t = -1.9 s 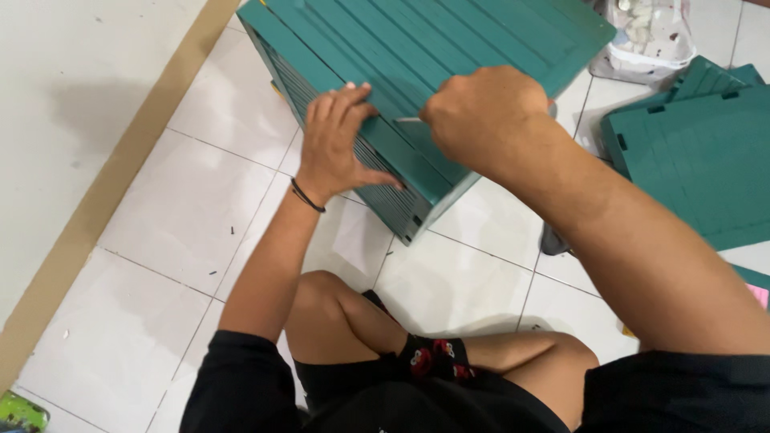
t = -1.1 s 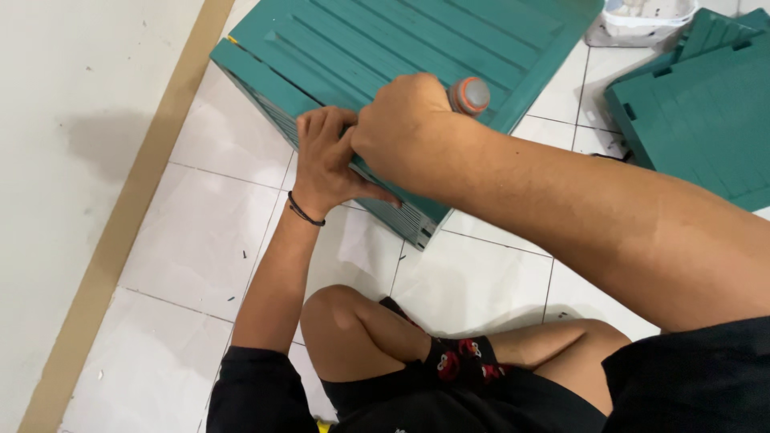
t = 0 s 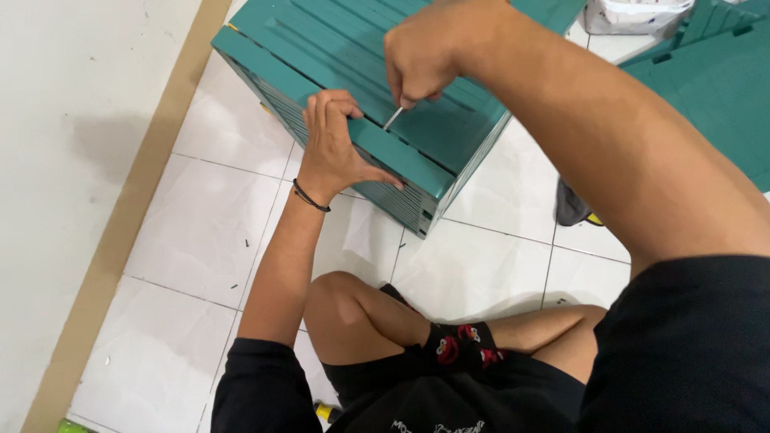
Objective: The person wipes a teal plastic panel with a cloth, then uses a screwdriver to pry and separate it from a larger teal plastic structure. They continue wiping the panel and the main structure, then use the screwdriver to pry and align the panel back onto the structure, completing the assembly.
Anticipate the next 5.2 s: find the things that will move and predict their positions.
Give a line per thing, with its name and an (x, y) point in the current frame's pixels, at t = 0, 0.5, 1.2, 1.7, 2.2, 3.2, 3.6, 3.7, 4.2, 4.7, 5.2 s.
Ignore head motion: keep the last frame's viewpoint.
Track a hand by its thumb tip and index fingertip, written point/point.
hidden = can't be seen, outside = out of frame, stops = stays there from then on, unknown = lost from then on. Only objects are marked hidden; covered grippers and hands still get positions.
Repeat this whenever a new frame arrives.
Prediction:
teal plastic storage box: (385, 84) (389, 70) (396, 55) (382, 54) (371, 33) (369, 66) (365, 82) (378, 79) (413, 73) (443, 103) (512, 121)
screwdriver: (399, 112) (405, 107) (452, 27) (402, 23) (399, 8) (444, 17) (519, 7) (552, 13) outside (522, 98) (658, 156)
orange and teal door panel with yellow handle: hidden hidden hidden hidden hidden hidden hidden hidden hidden (336, 139) (373, 154)
left hand: (407, 186)/(358, 111) (399, 191)/(364, 114) (357, 152)/(316, 75) (340, 138)/(301, 68) (348, 142)/(307, 80) (397, 155)/(353, 98) (435, 170)/(405, 119) (388, 169)/(341, 113) (371, 170)/(314, 128) (443, 228)/(388, 189) (420, 228)/(444, 137)
right hand: (422, 96)/(425, 96) (420, 105)/(409, 106) (387, 93)/(392, 92) (356, 88)/(360, 83) (352, 90)/(365, 83) (389, 86)/(408, 79) (466, 70)/(482, 78) (489, 66)/(502, 78) (491, 49)/(512, 57) (456, 113)/(489, 71) (600, 146)/(680, 111)

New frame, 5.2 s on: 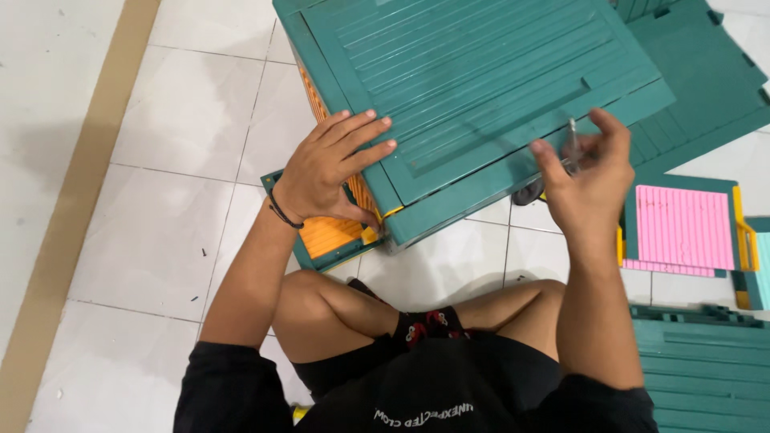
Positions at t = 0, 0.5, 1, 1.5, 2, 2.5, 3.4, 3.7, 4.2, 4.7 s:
teal plastic storage box: (469, 102) (357, 67) (343, 66) (340, 88) (337, 30) stops
screwdriver: (575, 150) (503, 8) (547, 101) (544, 124) (530, 112) (534, 71) outside outside outside outside
orange and teal door panel with yellow handle: (337, 150) (321, 125) (359, 172) (361, 185) (356, 174) stops
left hand: (379, 232)/(395, 142) (405, 155)/(367, 69) (442, 151)/(396, 92) (437, 142)/(426, 82) (440, 130)/(438, 81) (431, 117)/(428, 76) (421, 112)/(418, 70) (423, 111)/(419, 68) (429, 110)/(424, 66) (428, 107)/(421, 66)
right hand: (530, 144)/(587, 112) (481, 15)/(510, 0) (559, 84)/(535, 53) (533, 165)/(539, 104) (526, 146)/(522, 92) (531, 85)/(564, 45) outside outside outside outside

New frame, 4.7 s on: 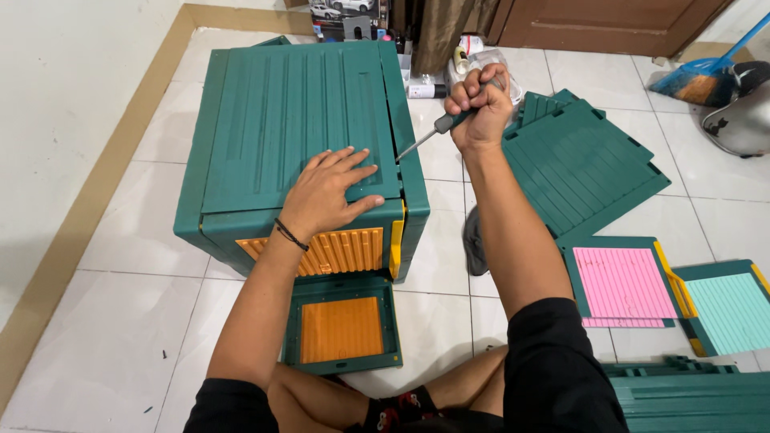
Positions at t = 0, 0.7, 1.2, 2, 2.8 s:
teal plastic storage box: (303, 147) (303, 147) (313, 153) (308, 196) (308, 196)
screwdriver: (448, 123) (410, 118) (422, 127) (470, 292) (430, 324)
orange and teal door panel with yellow handle: (318, 253) (318, 253) (318, 253) (331, 263) (313, 265)
left hand: (382, 204)/(373, 173) (385, 210)/(376, 178) (364, 221)/(377, 179) (329, 266)/(306, 230) (302, 294)/(288, 283)
right hand: (476, 96)/(489, 75) (406, 114)/(412, 98) (419, 121)/(422, 101) (477, 275)/(495, 270) (430, 307)/(449, 293)

